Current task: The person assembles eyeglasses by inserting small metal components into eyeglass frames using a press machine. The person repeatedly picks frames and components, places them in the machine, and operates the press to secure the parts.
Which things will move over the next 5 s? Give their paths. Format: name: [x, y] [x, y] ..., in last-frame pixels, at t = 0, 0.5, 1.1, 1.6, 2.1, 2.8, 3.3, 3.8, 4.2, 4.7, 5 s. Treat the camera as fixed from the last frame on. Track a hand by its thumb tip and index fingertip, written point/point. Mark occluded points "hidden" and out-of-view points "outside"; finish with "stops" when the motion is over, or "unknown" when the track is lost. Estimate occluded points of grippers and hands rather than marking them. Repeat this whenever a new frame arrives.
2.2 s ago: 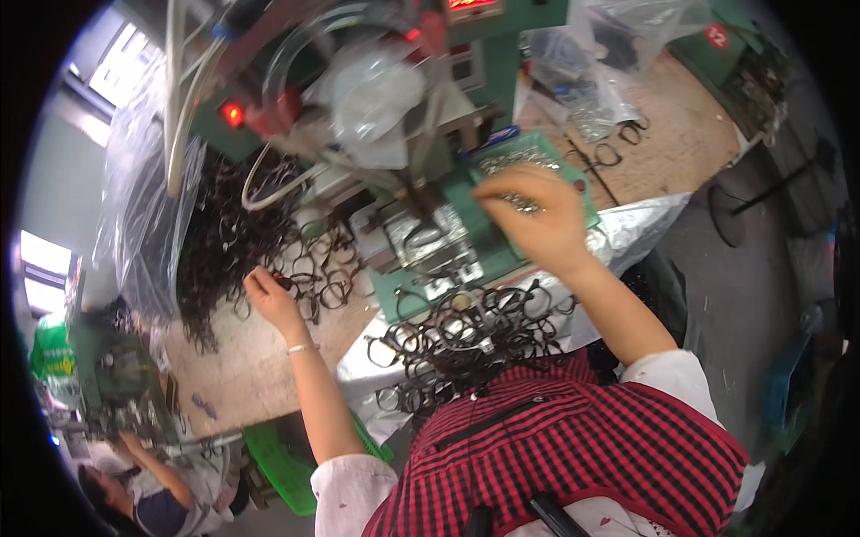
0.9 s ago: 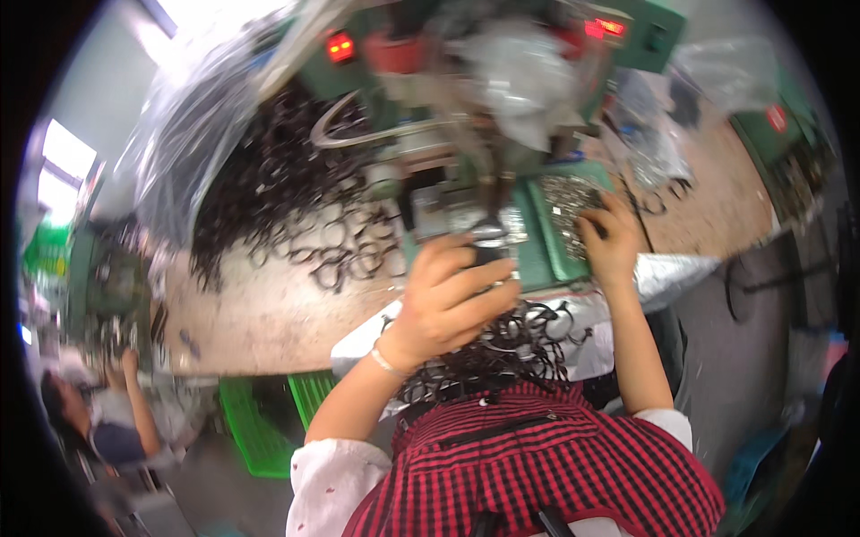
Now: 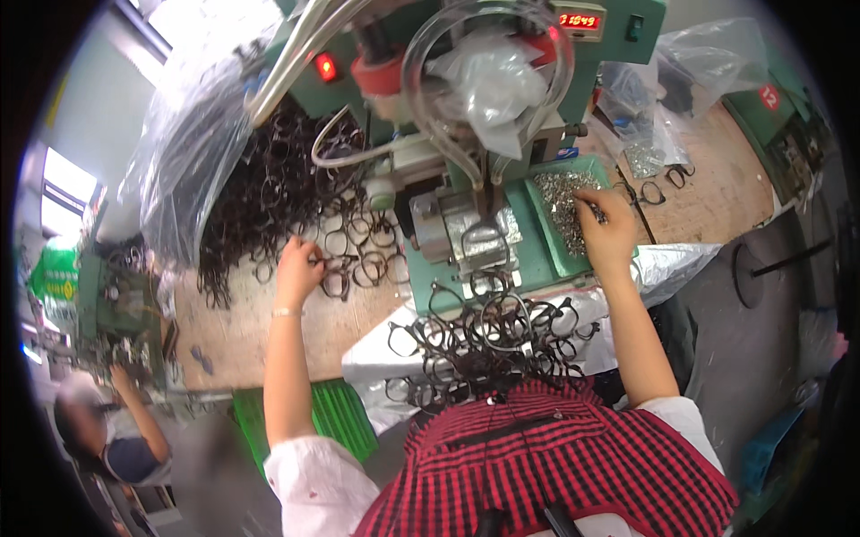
dark eyeglass frame: [336, 266] [303, 246] [282, 229] [504, 284] [501, 282] [501, 282] [501, 282] hidden hidden hidden hidden
dark eyeglass frame: hidden hidden hidden hidden [383, 274] [337, 251] [332, 272] [469, 323] [497, 285] stops
left hand: [315, 263]/[316, 254] [291, 225]/[301, 229] [329, 206]/[357, 201] [518, 263]/[527, 287] outside [337, 245]/[337, 240] [303, 243]/[329, 234] [443, 268]/[471, 294] [499, 246]/[512, 282] [351, 274]/[337, 263] [327, 279]/[323, 275]
right hand: [585, 199]/[584, 189] [519, 208]/[530, 177] [495, 236]/[514, 175] [585, 216]/[588, 207] [588, 203]/[587, 192] [627, 247]/[629, 237] [509, 214]/[520, 179] [541, 240]/[537, 205] [588, 207]/[592, 203] [621, 213]/[620, 205] [579, 190]/[579, 182]

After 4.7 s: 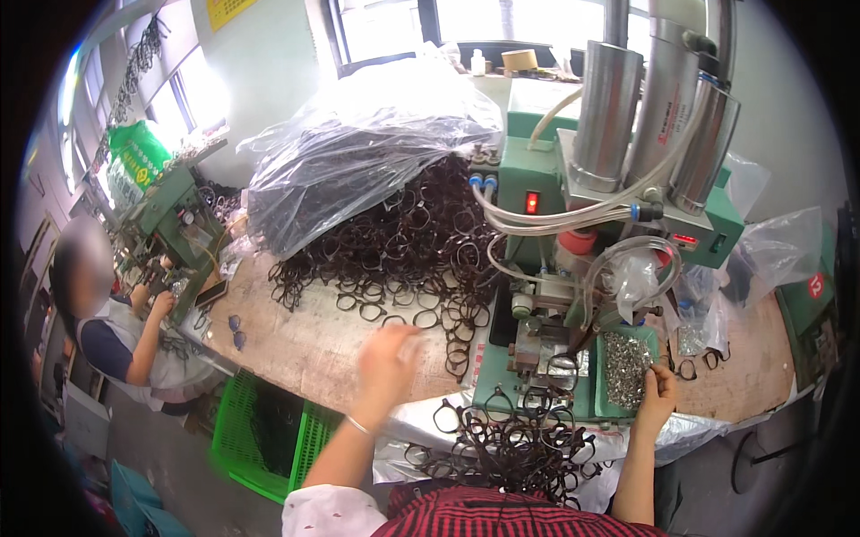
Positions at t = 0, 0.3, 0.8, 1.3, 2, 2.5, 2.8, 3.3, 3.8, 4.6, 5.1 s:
dark eyeglass frame: [410, 322] [401, 326] [363, 325] [417, 345] [561, 394] [559, 390] [557, 398] [557, 398] [557, 398] hidden hidden
dark eyeglass frame: hidden hidden hidden hidden [363, 308] [363, 308] [363, 308] [385, 343] [422, 346] [539, 422] [545, 397]
left hand: [426, 348]/[419, 334] [388, 341]/[386, 336] [356, 307]/[338, 324] [395, 315]/[406, 327] [567, 456]/[557, 428] [571, 459]/[562, 429] [370, 302]/[361, 289] [381, 334]/[383, 327] [421, 336]/[436, 328] [561, 390]/[568, 413] [559, 382]/[574, 402]
right hand: [651, 373]/[652, 367] [625, 347]/[628, 341] [634, 372]/[636, 369] [576, 347]/[594, 325] [620, 377]/[626, 369] [618, 356]/[623, 349] [641, 356]/[645, 352] [651, 394]/[652, 387] [574, 349]/[591, 330] [625, 376]/[631, 369] [609, 361]/[612, 355]

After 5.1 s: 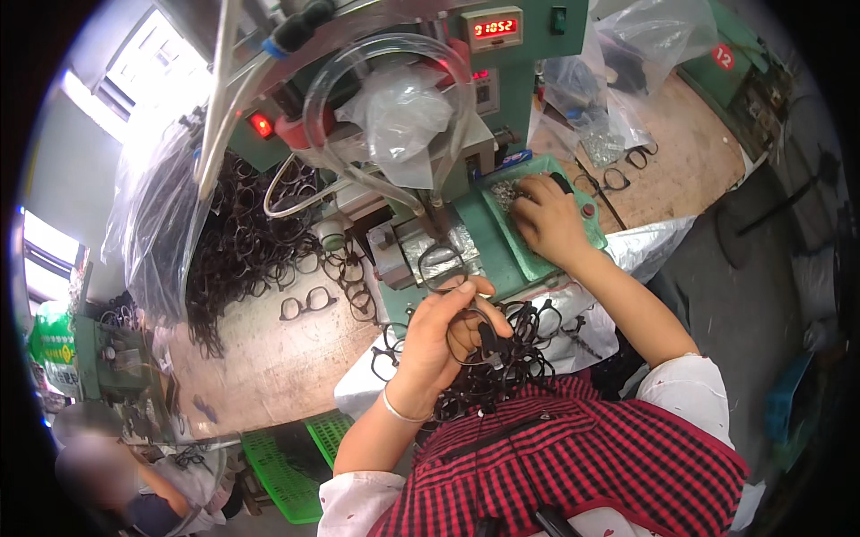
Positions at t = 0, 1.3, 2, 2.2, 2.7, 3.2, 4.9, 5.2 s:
dark eyeglass frame: [306, 303] [307, 284] [334, 304] [448, 287] [460, 300] [467, 295] hidden hidden
dark eyeglass frame: hidden hidden hidden [308, 295] [308, 295] [308, 295] [461, 341] [455, 297]
left hand: [459, 280]/[492, 291] [299, 284]/[293, 274] [358, 285]/[371, 277] [469, 325]/[474, 311] [465, 322]/[473, 304] [289, 295]/[277, 258] [467, 310]/[480, 342] [467, 275]/[485, 298]
right hand: [520, 216]/[520, 209] [456, 219]/[463, 187] [469, 257]/[452, 207] [527, 218]/[522, 204] [520, 212]/[522, 200] [526, 196]/[526, 190] [542, 213]/[547, 201] [537, 211]/[540, 204]

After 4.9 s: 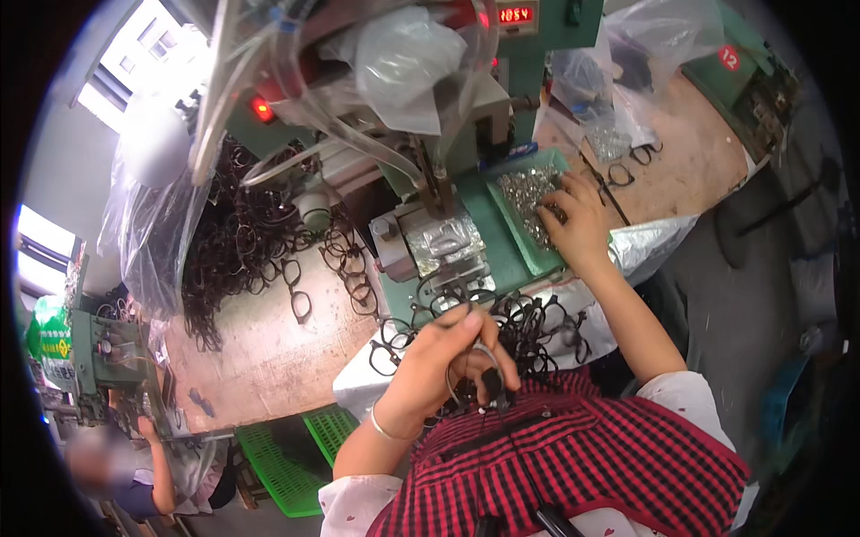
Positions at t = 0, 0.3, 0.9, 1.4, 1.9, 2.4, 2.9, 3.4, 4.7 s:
dark eyeglass frame: [464, 338] [457, 293] [418, 288] [418, 288] [418, 288] hidden hidden hidden hidden
dark eyeglass frame: hidden hidden hidden hidden [279, 307] [240, 235] [411, 276] [418, 287] [418, 287]
left hand: [469, 307]/[483, 339] [469, 270]/[486, 294] [282, 283]/[271, 279] [278, 251]/[270, 232] [264, 288]/[275, 296] [198, 244]/[220, 214] [424, 310]/[434, 288] [309, 344]/[298, 321] [419, 386]/[418, 386]
right hand: [543, 206]/[548, 194] [538, 204]/[540, 197] [510, 163]/[506, 153] [529, 170]/[527, 162] [411, 210]/[413, 178] [403, 228]/[407, 181] [505, 191]/[508, 182] [520, 172]/[517, 165] [409, 211]/[414, 169]

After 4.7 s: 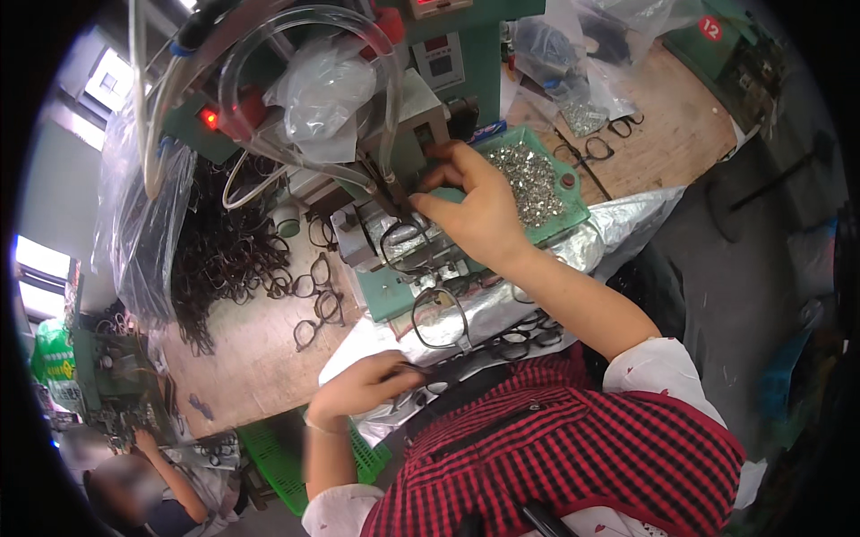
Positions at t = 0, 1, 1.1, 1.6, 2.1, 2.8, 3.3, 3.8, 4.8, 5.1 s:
dark eyeglass frame: [414, 379] [416, 281] [420, 273] [425, 279] [425, 279] [425, 279] hidden hidden hidden hidden
dark eyeglass frame: hidden hidden hidden hidden [269, 264] [344, 307] [261, 266] [423, 299] [425, 278] [425, 278]
dark eyeglass frame: hidden hidden hidden hidden [310, 325] [310, 325] [310, 325] [310, 325] [295, 328] [320, 303]
left hand: [418, 376]/[417, 376] [441, 302]/[438, 277] [448, 298]/[444, 275] [305, 292]/[296, 283] [274, 263]/[267, 258] [351, 313]/[347, 307] [320, 237]/[307, 231] [431, 323]/[433, 310] [315, 342]/[302, 342] [282, 295]/[258, 271]
right hand: [416, 202]/[422, 159] [518, 182]/[522, 174] [525, 181]/[529, 172] [550, 162]/[546, 156] [523, 178]/[522, 166] [417, 202]/[424, 164] [407, 224]/[411, 171] [510, 195]/[510, 183] [518, 167]/[516, 159] [509, 163]/[508, 155]

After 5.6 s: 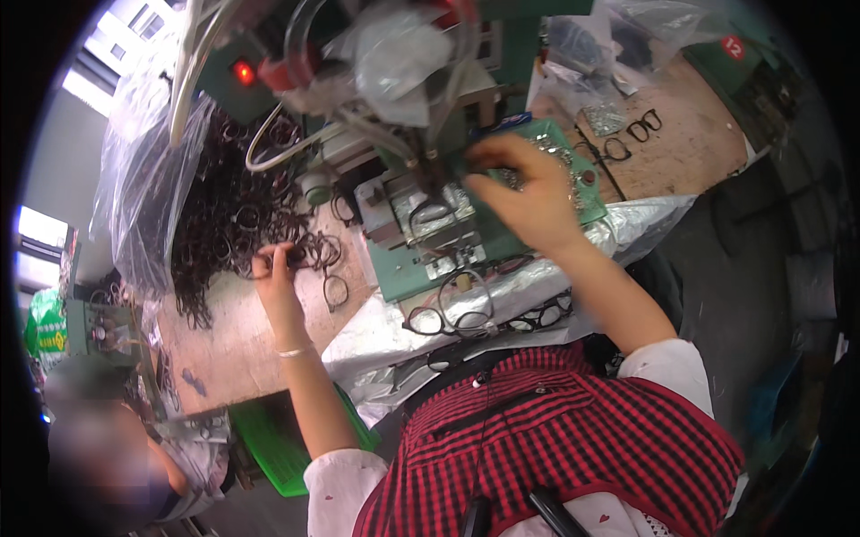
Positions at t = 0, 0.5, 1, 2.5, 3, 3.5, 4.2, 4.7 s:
dark eyeglass frame: [285, 258] [456, 308] [446, 264] [442, 261] hidden hidden hidden hidden
dark eyeglass frame: hidden hidden hidden [287, 257] [263, 202] [449, 263] [459, 261] [459, 261]
left hand: [276, 253]/[279, 254] [453, 308]/[460, 321] [454, 235]/[466, 260] [284, 248]/[279, 239] [246, 234]/[250, 205] [460, 280]/[469, 263] [212, 311]/[201, 302] [282, 254]/[279, 244]
right hand: [477, 184]/[476, 158] [429, 199]/[439, 149] [529, 177]/[530, 165] [453, 179]/[453, 161] [431, 193]/[443, 140] [538, 180]/[540, 167] [558, 154]/[554, 144] [575, 191]/[574, 181]

